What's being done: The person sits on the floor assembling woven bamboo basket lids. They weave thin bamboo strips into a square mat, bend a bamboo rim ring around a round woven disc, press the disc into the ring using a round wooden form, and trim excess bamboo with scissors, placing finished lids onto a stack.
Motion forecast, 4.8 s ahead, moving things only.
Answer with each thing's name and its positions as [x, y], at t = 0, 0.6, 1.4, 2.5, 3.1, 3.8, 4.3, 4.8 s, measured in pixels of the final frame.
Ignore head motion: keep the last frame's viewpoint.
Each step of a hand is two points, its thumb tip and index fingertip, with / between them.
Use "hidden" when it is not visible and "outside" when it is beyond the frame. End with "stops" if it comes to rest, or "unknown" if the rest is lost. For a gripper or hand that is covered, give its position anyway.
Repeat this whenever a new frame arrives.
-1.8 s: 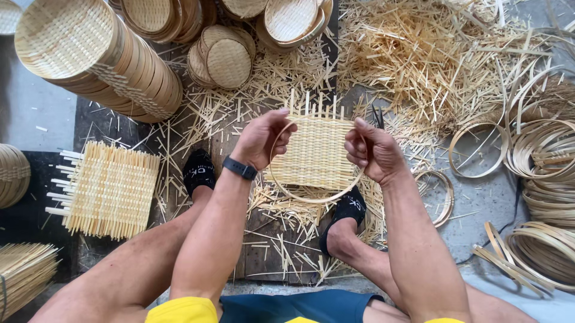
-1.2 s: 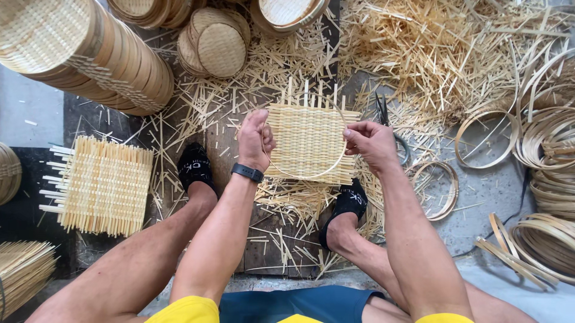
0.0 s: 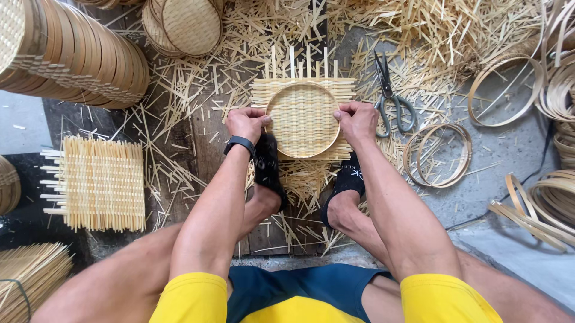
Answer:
large metal scissors: [390, 99] [390, 99] [390, 99] [390, 99] [387, 103] [344, 121] [353, 116] [350, 111]
left hand: [271, 114]/[265, 110] [272, 115]/[266, 109] [301, 75]/[303, 74] [295, 138]/[312, 131] [307, 141]/[308, 100] [315, 134]/[286, 97] [310, 140]/[295, 97] [317, 131]/[286, 94]
right hand: [335, 110]/[338, 104] [331, 110]/[338, 101] [299, 104]/[301, 79] [407, 122]/[410, 117] [380, 128]/[385, 119] [352, 130]/[368, 125] [361, 116]/[371, 118] [358, 115]/[370, 107]

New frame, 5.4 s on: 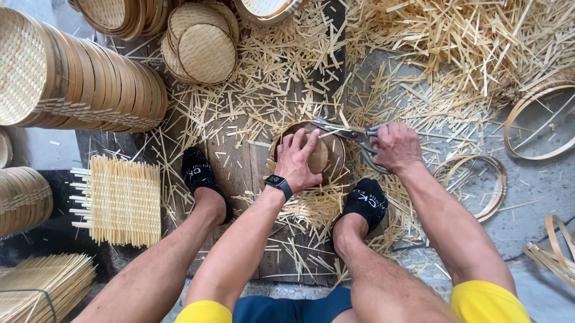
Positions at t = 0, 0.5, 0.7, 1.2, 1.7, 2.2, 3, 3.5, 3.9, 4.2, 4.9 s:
round wooden form: [310, 154] [309, 157] [305, 153] [302, 153] [304, 155] [303, 153] [305, 154] [309, 155] [316, 160] stops
large metal scissors: [359, 137] [357, 136] [363, 136] [357, 138] [358, 137] [357, 136] [355, 135] [387, 112] [405, 113] stops
left hand: [318, 179]/[318, 131] [312, 183]/[327, 136] [323, 169]/[299, 126] [320, 170]/[311, 127] [322, 174]/[309, 131] [327, 170]/[302, 127] [321, 178]/[315, 132] [321, 177]/[319, 132] [316, 117]/[308, 115] [325, 117]/[318, 117] [293, 145]/[286, 143]
right hand: [377, 142]/[385, 136] [379, 130]/[383, 133] [379, 140]/[388, 138] [374, 140]/[381, 136] [373, 142]/[382, 133] [368, 142]/[382, 132] [370, 143]/[382, 132] [387, 130]/[407, 129] [345, 148]/[348, 140] [344, 145]/[347, 145] [345, 160]/[345, 160]

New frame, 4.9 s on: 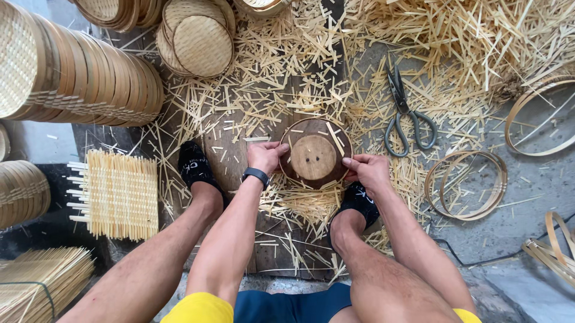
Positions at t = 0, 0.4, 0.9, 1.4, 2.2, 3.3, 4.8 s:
woven bamboo mat (lid panel): hidden hidden [316, 131] [317, 142] [295, 132] outside [4, 67]
thin bamboo rim ring: [314, 153] [314, 145] [318, 136] [319, 145] [296, 132] outside hidden
round wooden form: [314, 155] [313, 145] [322, 149] [332, 158] [362, 149] [343, 146] [315, 136]
left hand: [290, 141]/[283, 138] [302, 160]/[304, 159] [299, 158]/[297, 141] [299, 127]/[305, 122] [281, 166]/[294, 155] [32, 76]/[45, 72] [141, 148]/[106, 134]
right hand: [342, 156]/[343, 156] [336, 162]/[337, 162] [339, 154]/[342, 143] [336, 166]/[331, 155] [388, 160]/[370, 141] [369, 152]/[352, 132] [342, 141]/[338, 144]

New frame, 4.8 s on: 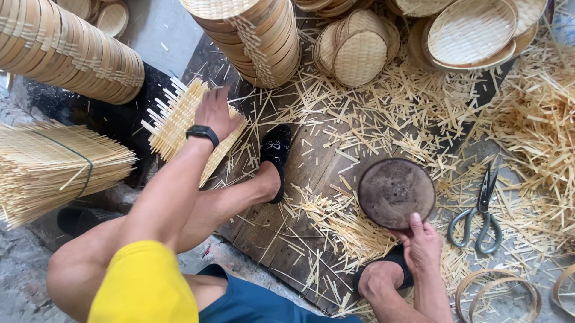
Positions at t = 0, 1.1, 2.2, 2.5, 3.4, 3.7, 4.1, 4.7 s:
round wooden form: [396, 194] [383, 189] hidden hidden hidden hidden hidden hidden
woven bamboo mat (lid panel): [193, 128] [223, 119] [379, 193] [370, 190] [395, 200] stops
thin bamboo rim ring: hidden hidden hidden hidden [513, 258] [467, 294] outside [439, 259]
left hand: [243, 112]/[226, 84] [248, 108]/[244, 112] [347, 180]/[340, 168] [341, 179]/[324, 155] [443, 211]/[458, 223] [444, 232]/[450, 244] [456, 198]/[422, 249] [425, 180]/[435, 233]
right hand: [415, 211]/[406, 210] [403, 213]/[389, 218] [406, 212]/[416, 208] [446, 236]/[459, 234] outside [496, 301]/[549, 284] [451, 264]/[456, 258] [454, 239]/[477, 221]

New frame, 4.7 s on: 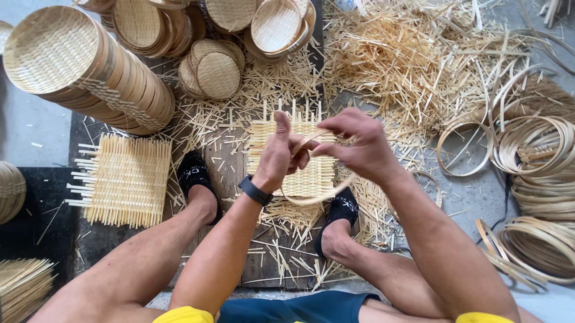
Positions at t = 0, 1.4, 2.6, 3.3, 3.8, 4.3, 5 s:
thin bamboo rim ring: [319, 168] [313, 181] [314, 161] [323, 197] [333, 205] [306, 184] [303, 149]
left hand: [274, 119]/[313, 155] [292, 138]/[296, 165] [250, 119]/[277, 126] [278, 114]/[300, 159] [269, 120]/[297, 163] [274, 125]/[295, 159] [249, 107]/[250, 132]
right hand: [318, 148]/[322, 128] [341, 132]/[347, 152] [371, 116]/[358, 137] [295, 159]/[294, 149] [295, 158]/[291, 152] [303, 154]/[307, 125] [361, 115]/[342, 131]

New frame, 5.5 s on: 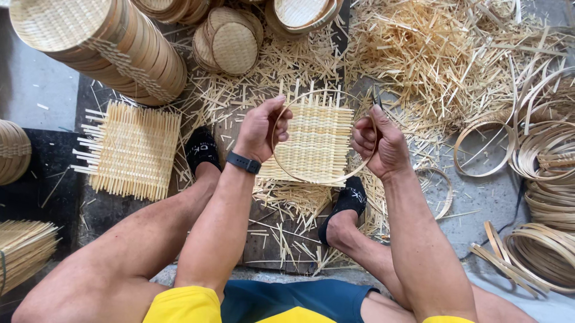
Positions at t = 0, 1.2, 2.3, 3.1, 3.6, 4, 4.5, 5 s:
woven bamboo mat (lid panel): [309, 142] [309, 142] [309, 142] [316, 139] [309, 136] [307, 140] [333, 122] [322, 144]
thin bamboo rim ring: [324, 136] [303, 149] [303, 149] [310, 149] [307, 150] [304, 151] hidden hidden
left hand: [279, 98]/[280, 112] [274, 139]/[270, 134] [276, 141]/[271, 138] [313, 119]/[313, 116] [312, 118]/[310, 118] [313, 116]/[312, 117] [313, 141]/[318, 124] [307, 162]/[322, 133]
right hand: [378, 107]/[363, 127] [333, 147]/[337, 142] [331, 148]/[336, 143] [293, 173]/[293, 140] [304, 129]/[311, 112] [316, 115]/[311, 117] [441, 135]/[443, 141] [371, 157]/[393, 144]

